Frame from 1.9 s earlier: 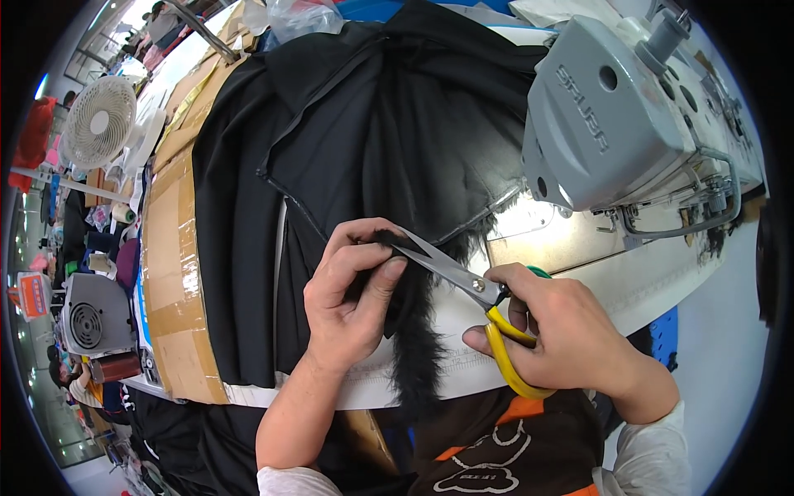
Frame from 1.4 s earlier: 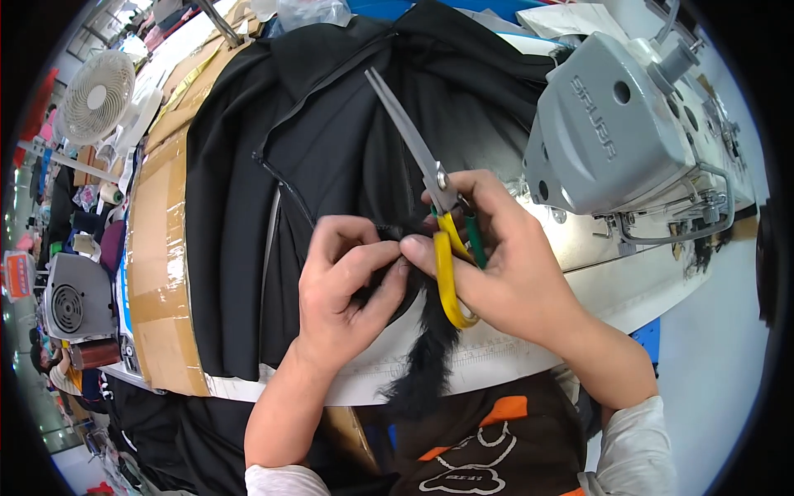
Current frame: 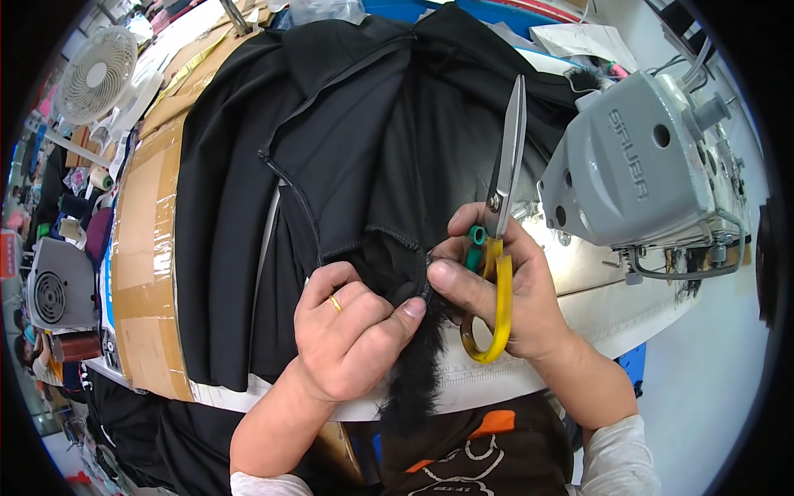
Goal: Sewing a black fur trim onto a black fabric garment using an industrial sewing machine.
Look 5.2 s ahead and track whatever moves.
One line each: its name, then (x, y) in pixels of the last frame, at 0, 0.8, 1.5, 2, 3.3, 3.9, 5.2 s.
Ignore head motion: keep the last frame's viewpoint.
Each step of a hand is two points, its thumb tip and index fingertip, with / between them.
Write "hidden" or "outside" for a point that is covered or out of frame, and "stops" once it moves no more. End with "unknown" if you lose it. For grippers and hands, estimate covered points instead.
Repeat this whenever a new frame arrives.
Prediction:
scissors with yellow and green handles: (496, 223) (540, 346) (638, 277) stops
awl with white handle: hidden (604, 13) (604, 13) (663, 364) hidden hidden hidden
black zippered garment: (354, 161) (372, 140) (366, 130) (351, 158) (340, 186) stops
black fur trim strip: (424, 322) (389, 292) (375, 292) (390, 302) (416, 304) stops
left hand: (411, 304)/(409, 306) (352, 279)/(361, 262) (356, 247)/(355, 255) (407, 282)/(399, 277) (407, 290)/(410, 279) stops
right hand: (436, 273)/(447, 223) (534, 378)/(549, 331) unknown

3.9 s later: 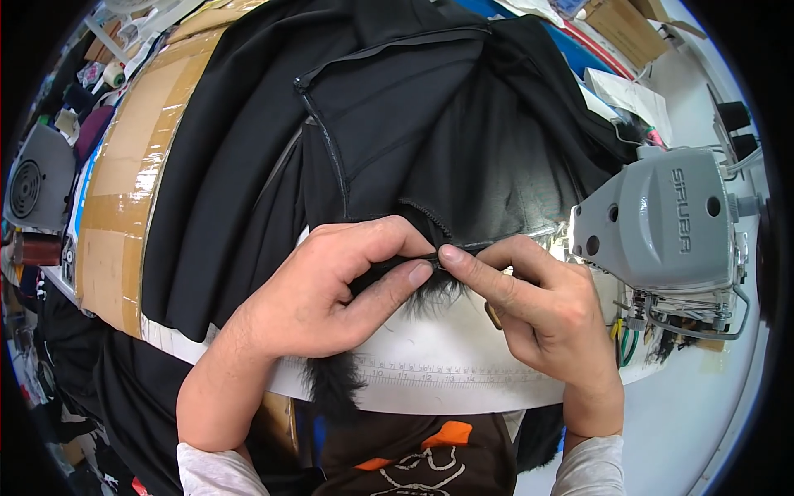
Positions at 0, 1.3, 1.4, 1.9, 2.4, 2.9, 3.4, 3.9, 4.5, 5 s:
black zippered garment: (385, 143) (382, 143) (382, 145) (384, 140) (348, 137) (324, 111) (311, 112) (343, 97) (341, 100) (323, 104)
black fur trim strip: (428, 293) (428, 298) (428, 297) (432, 295) (326, 374) (375, 326) (400, 266) (406, 229) (412, 237) (408, 253)
left hand: (420, 273)/(428, 264) (421, 275)/(429, 267) (422, 276)/(430, 267) (423, 276)/(433, 266) (423, 271)/(436, 259) (456, 253)/(455, 248) (411, 216)/(412, 191) (49, 321)/(45, 315) (60, 314)/(55, 310) (66, 308)/(69, 299)
right hand: (498, 292)/(447, 251) (495, 292)/(449, 255) (495, 291)/(449, 255) (493, 291)/(449, 254) (477, 279)/(443, 248) (514, 242)/(487, 220) (482, 207)/(478, 191) (474, 169)/(463, 169) (473, 179)/(464, 176) (468, 183)/(460, 180)

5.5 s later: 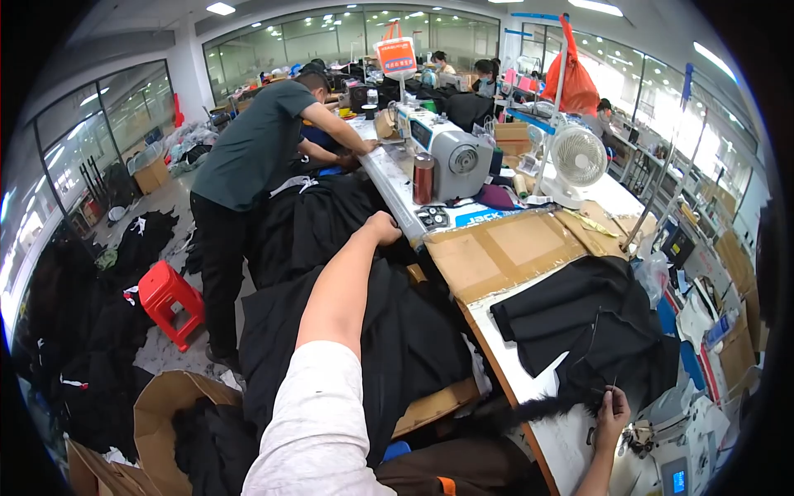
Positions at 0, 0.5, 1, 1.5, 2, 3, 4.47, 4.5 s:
black zippered garment: (595, 322) (593, 327) (615, 332) (623, 354) (616, 346) stops
black fur trim strip: (561, 405) (560, 409) (563, 397) (588, 398) (589, 396) (583, 398) stops
left hand: (398, 232)/(393, 228) (405, 239)/(400, 235) (586, 371)/(600, 362) (589, 391)/(592, 388) stops
right hand: (607, 391)/(604, 390) (609, 396)/(607, 392) (594, 393)/(595, 387) (600, 400)/(602, 387) (598, 405)/(606, 387) (590, 418)/(601, 391) stops

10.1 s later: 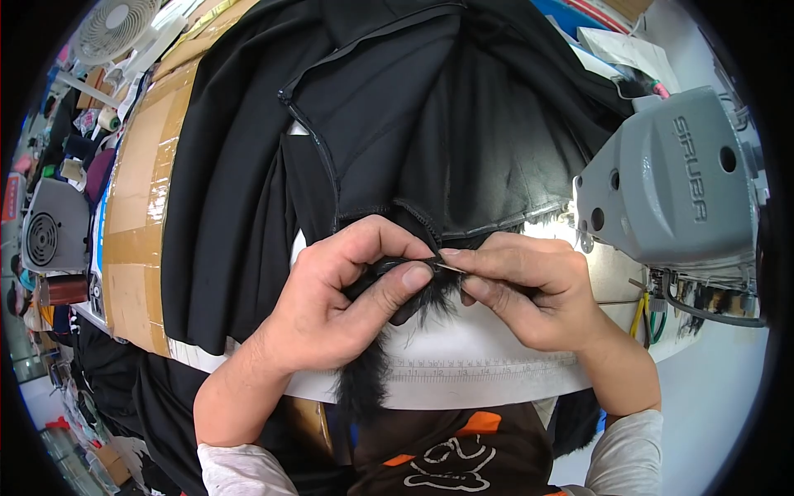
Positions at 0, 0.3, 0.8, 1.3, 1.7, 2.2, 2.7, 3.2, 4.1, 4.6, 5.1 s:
awl with white handle: (473, 275) (510, 249) (492, 251) (478, 273) (486, 271) (473, 249) (484, 374) (483, 456) (456, 309) (430, 271) (440, 271)
black zippered garment: (376, 126) (373, 128) (366, 119) (367, 104) (384, 118) (368, 110) (346, 155) (397, 244) (374, 208) (355, 173) (361, 183)
black fur trim strip: (427, 296) (424, 279) (434, 294) (457, 285) (463, 277) (457, 258) (478, 376) (506, 355) (524, 254) (426, 275) (475, 213)
left hand: (423, 277)/(419, 263) (413, 253)/(410, 261) (415, 245)/(409, 254) (420, 267)/(416, 253) (418, 274)/(419, 276) (405, 259)/(407, 248) (454, 352)/(449, 345) (439, 398)/(443, 385) (383, 355)/(388, 350) (374, 321)/(385, 309) (397, 341)/(401, 322)
right hand: (472, 285)/(448, 253) (494, 248)/(480, 229) (448, 265)/(457, 239) (443, 283)/(455, 268) (451, 289)/(456, 265) (435, 264)/(442, 246) (483, 324)/(496, 325) (462, 440)/(471, 428) (427, 324)/(430, 309) (382, 320)/(390, 284) (409, 301)/(413, 291)

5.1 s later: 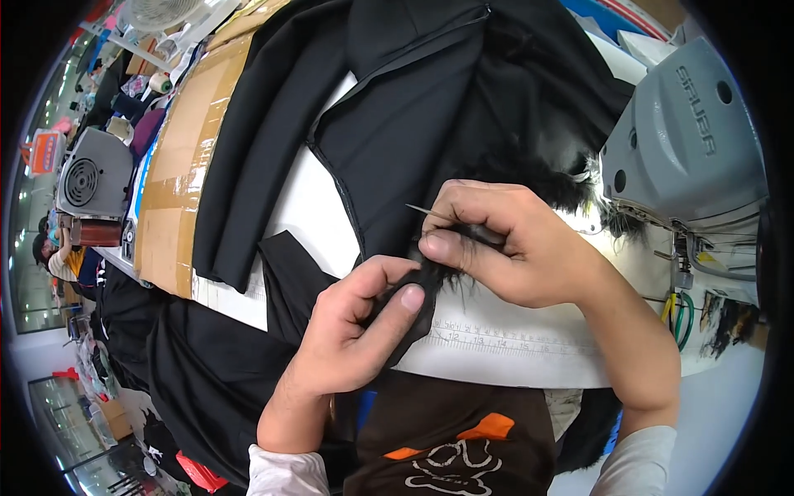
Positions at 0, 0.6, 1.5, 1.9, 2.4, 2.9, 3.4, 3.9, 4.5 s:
awl with white handle: (465, 224) (478, 240) (479, 244) (485, 243) (468, 247) (553, 338) (536, 335) (595, 312) (574, 291)
black zippered garment: (397, 136) (396, 147) (392, 144) (401, 152) (401, 151) (395, 173) (394, 183) (407, 171) (439, 153)
black fur trim strip: (502, 174) (500, 186) (501, 184) (507, 181) (508, 186) (497, 274) (497, 281) (529, 286) (524, 322)
left hand: (416, 296)/(423, 280) (415, 292)/(424, 289) (405, 276)/(416, 303) (407, 274)/(418, 301) (405, 275)/(418, 302) (437, 326)/(423, 303) (456, 354)/(447, 314) (463, 319)/(472, 300) (487, 330)/(490, 317)
right hand: (432, 250)/(438, 244) (440, 278)/(442, 264) (445, 291)/(442, 268) (453, 283)/(446, 272) (439, 278)/(434, 272) (493, 333)/(509, 320) (480, 328)/(475, 318) (520, 313)/(537, 297) (519, 263)/(501, 284)

